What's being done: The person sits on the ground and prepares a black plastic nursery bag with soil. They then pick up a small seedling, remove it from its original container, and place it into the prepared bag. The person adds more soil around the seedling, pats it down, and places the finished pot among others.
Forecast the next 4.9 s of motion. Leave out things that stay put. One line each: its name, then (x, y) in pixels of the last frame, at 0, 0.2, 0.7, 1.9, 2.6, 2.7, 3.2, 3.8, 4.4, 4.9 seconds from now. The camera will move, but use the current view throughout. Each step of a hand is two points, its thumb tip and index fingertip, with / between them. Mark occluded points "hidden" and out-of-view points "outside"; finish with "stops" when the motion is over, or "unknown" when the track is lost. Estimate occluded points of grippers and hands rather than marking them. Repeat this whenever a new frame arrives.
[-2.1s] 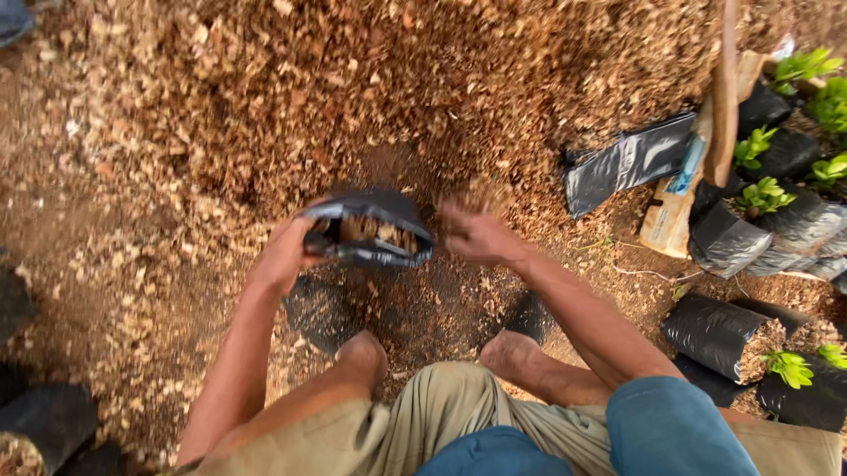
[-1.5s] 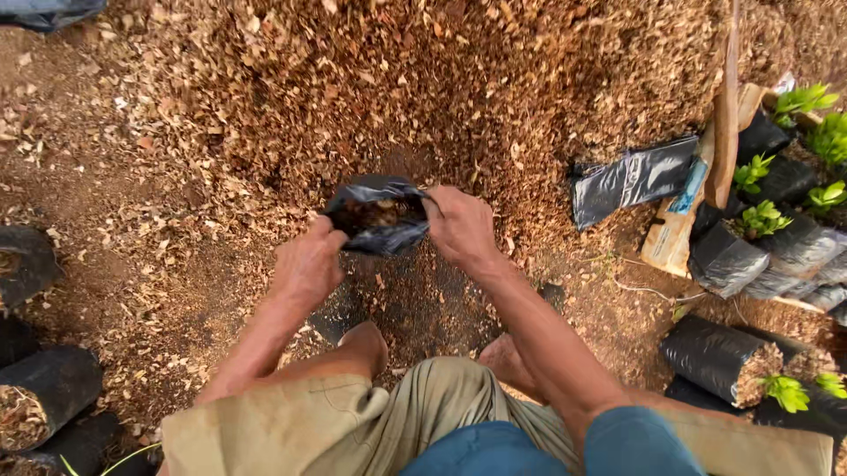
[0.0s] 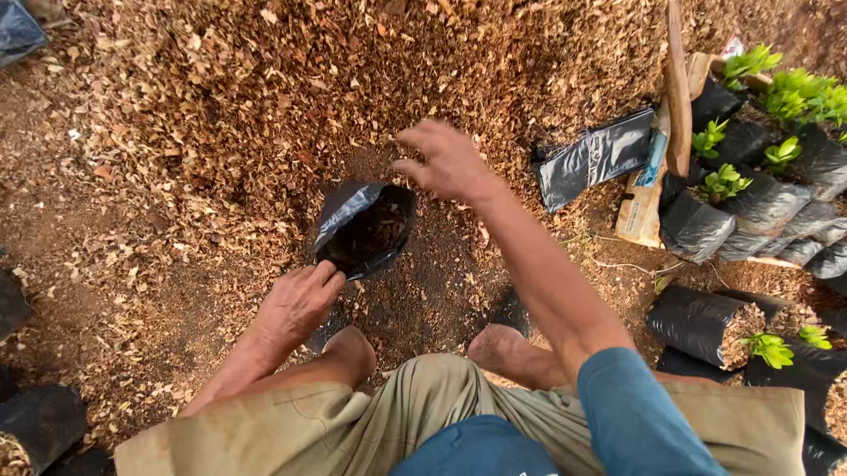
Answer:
left hand: (327, 293)/(337, 282) (348, 283)/(335, 274) (313, 243)/(330, 206) (338, 267)/(301, 218) (327, 262)/(292, 219) (338, 278)/(311, 229) (334, 275)/(327, 234) (334, 297)/(346, 286) (335, 290)/(348, 288) (337, 290)/(347, 287)
right hand: (391, 168)/(393, 136) (457, 217)/(435, 149) (438, 230)/(444, 201) (356, 237)/(352, 238) (417, 199)/(424, 147) (422, 235)/(400, 176) (447, 235)/(442, 234) (372, 232)/(357, 213) (344, 256)/(333, 248) (356, 231)/(363, 210)

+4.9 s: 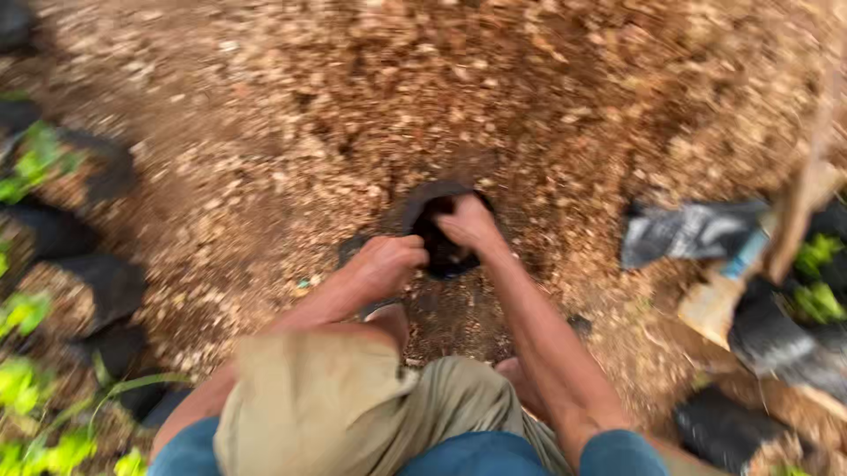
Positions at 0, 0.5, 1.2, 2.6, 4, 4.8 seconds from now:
large black plastic nursery bag: (446, 227) (449, 222) (457, 242) stops
small green seedling with root ball: hidden (44, 307) (44, 307) (364, 236) (580, 204) (598, 238)
small black plastic seedling bag: (86, 294) (86, 294) (86, 294) (397, 225) (524, 216) (535, 243)
left hand: (407, 266)/(418, 266) (367, 223)/(364, 213) (57, 186)/(107, 191) (312, 211)/(326, 207) (550, 295)/(463, 162) (543, 303)/(507, 168)
right hand: (436, 218)/(446, 201) (425, 222)/(429, 210) (350, 299)/(349, 276) (452, 188)/(391, 179) (617, 206)/(546, 181) (623, 202)/(571, 158)

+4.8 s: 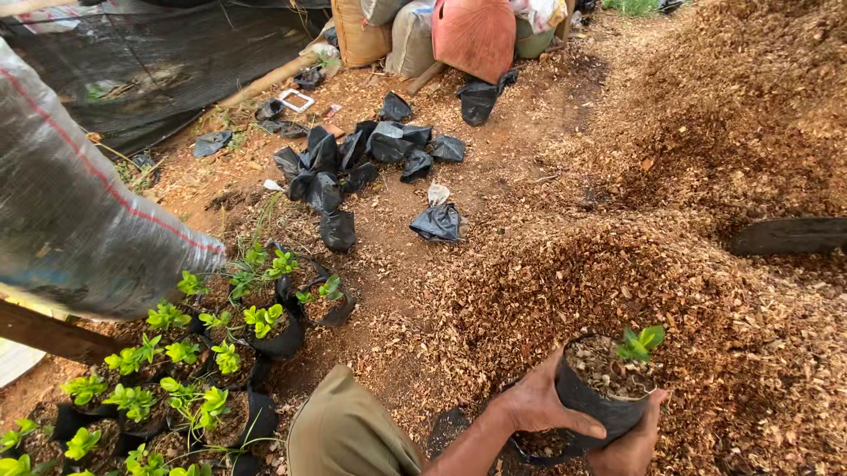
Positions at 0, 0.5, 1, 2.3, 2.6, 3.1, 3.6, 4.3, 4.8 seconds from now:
small green seedling with root ball: (622, 360) (628, 367) (611, 347) (582, 342) (579, 347) (533, 337) (497, 347) (494, 355) (497, 362)
small black plastic seedling bag: (598, 401) (604, 405) (601, 392) (590, 393) (597, 402) (583, 385) (538, 373) (528, 363) (537, 355)
left hand: (599, 434)/(581, 347) (599, 434)/(589, 352) (608, 419)/(564, 330) (604, 397)/(558, 317) (598, 393)/(570, 330) (557, 352)/(560, 342) (499, 344)/(527, 346) (491, 340)/(529, 345) (481, 343)/(519, 346)
right hand: (667, 391)/(631, 364) (665, 402)/(630, 373) (657, 391)/(620, 357) (653, 396)/(594, 364) (651, 403)/(605, 375) (613, 380)/(611, 364) (527, 402)/(571, 345) (557, 394)/(555, 343) (574, 357)/(561, 328)

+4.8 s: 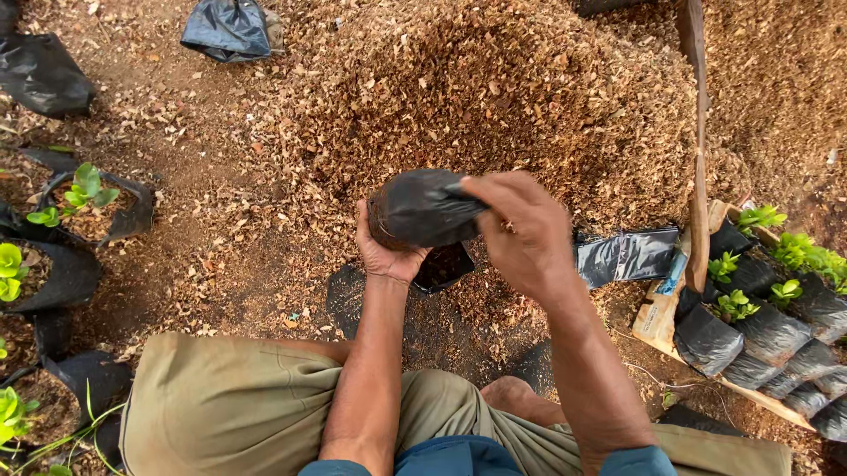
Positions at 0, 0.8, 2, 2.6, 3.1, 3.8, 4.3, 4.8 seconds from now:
small green seedling with root ball: (381, 218) (418, 218) (431, 255) (436, 253) (439, 254) (442, 253) (441, 251) (431, 251)
left hand: (357, 203)/(399, 190) (402, 201)/(414, 194) (407, 219)/(416, 230) (412, 219)/(406, 225) (427, 244)/(426, 225) (429, 249)/(432, 243) (436, 236)/(437, 235) (403, 220)/(409, 222)
right hand: (481, 206)/(464, 179) (469, 206)/(476, 188) (469, 228)/(439, 231) (440, 283)/(445, 226) (418, 278)/(431, 230) stops

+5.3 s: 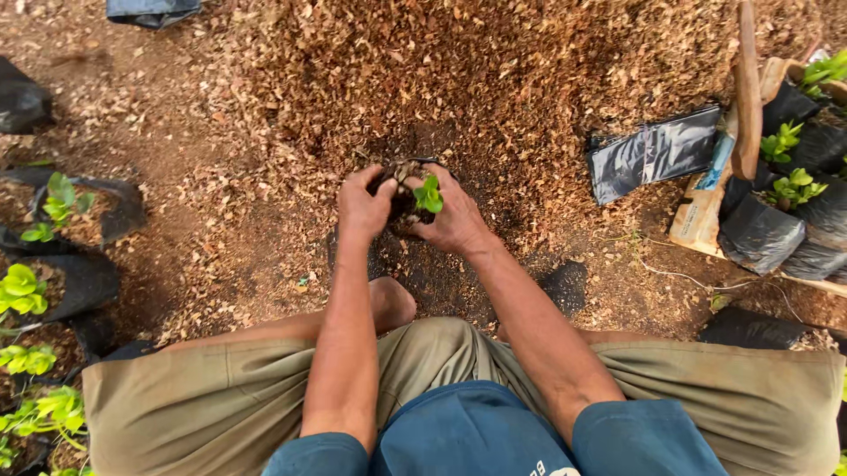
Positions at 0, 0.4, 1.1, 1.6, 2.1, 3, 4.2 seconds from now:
large black plastic nursery bag: (404, 205) (406, 209) (412, 208) (418, 199) (417, 202) (424, 203) (414, 202)
left hand: (388, 179)/(377, 165) (392, 183)/(392, 179) (377, 233)/(373, 214) (403, 187)/(394, 169) (398, 174)/(398, 162) (407, 150)/(414, 146) (402, 239)/(403, 243)
right hand: (411, 226)/(410, 178) (410, 209)/(417, 185) (437, 187)/(434, 176) (436, 183)/(434, 168) (445, 180)/(436, 159) (440, 170)/(430, 172) (471, 183)/(465, 184)

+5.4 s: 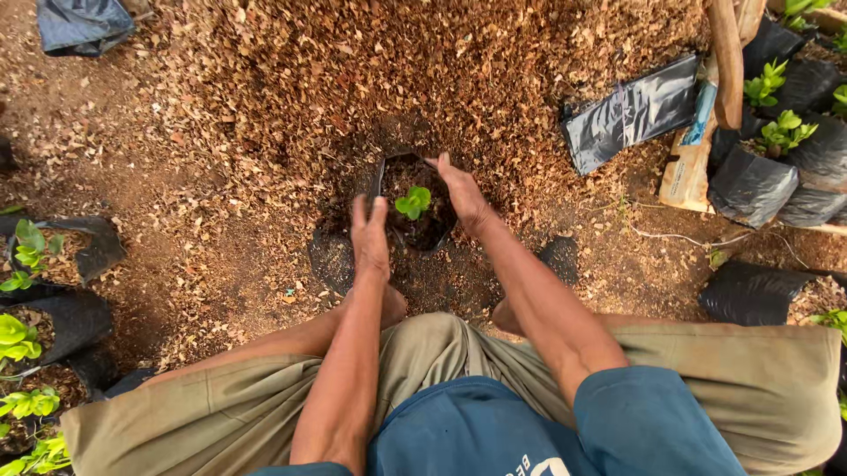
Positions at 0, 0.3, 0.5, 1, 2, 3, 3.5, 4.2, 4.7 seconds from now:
large black plastic nursery bag: (413, 202) (407, 219) (414, 217) (416, 226) (418, 212) (421, 207) (421, 204) (409, 211) (410, 213)
small green seedling with root ball: (413, 205) (400, 241) (407, 240) (402, 257) (409, 231) (410, 226) (412, 224) (393, 229) (395, 232)
left hand: (380, 199)/(359, 194) (388, 230)/(391, 234) (380, 207)/(359, 204) (409, 197)/(395, 186) (384, 179)/(386, 167) (400, 169)/(400, 167) (395, 165)/(394, 152) (379, 217)/(365, 202) (366, 191)/(362, 191)
right hand: (442, 153)/(427, 157) (416, 162)/(403, 173) (429, 164)/(417, 160) (422, 202)/(417, 186) (465, 206)/(450, 187) (439, 165)/(441, 176) (432, 178)/(432, 166) (439, 196)/(432, 187) (397, 176)/(403, 169)

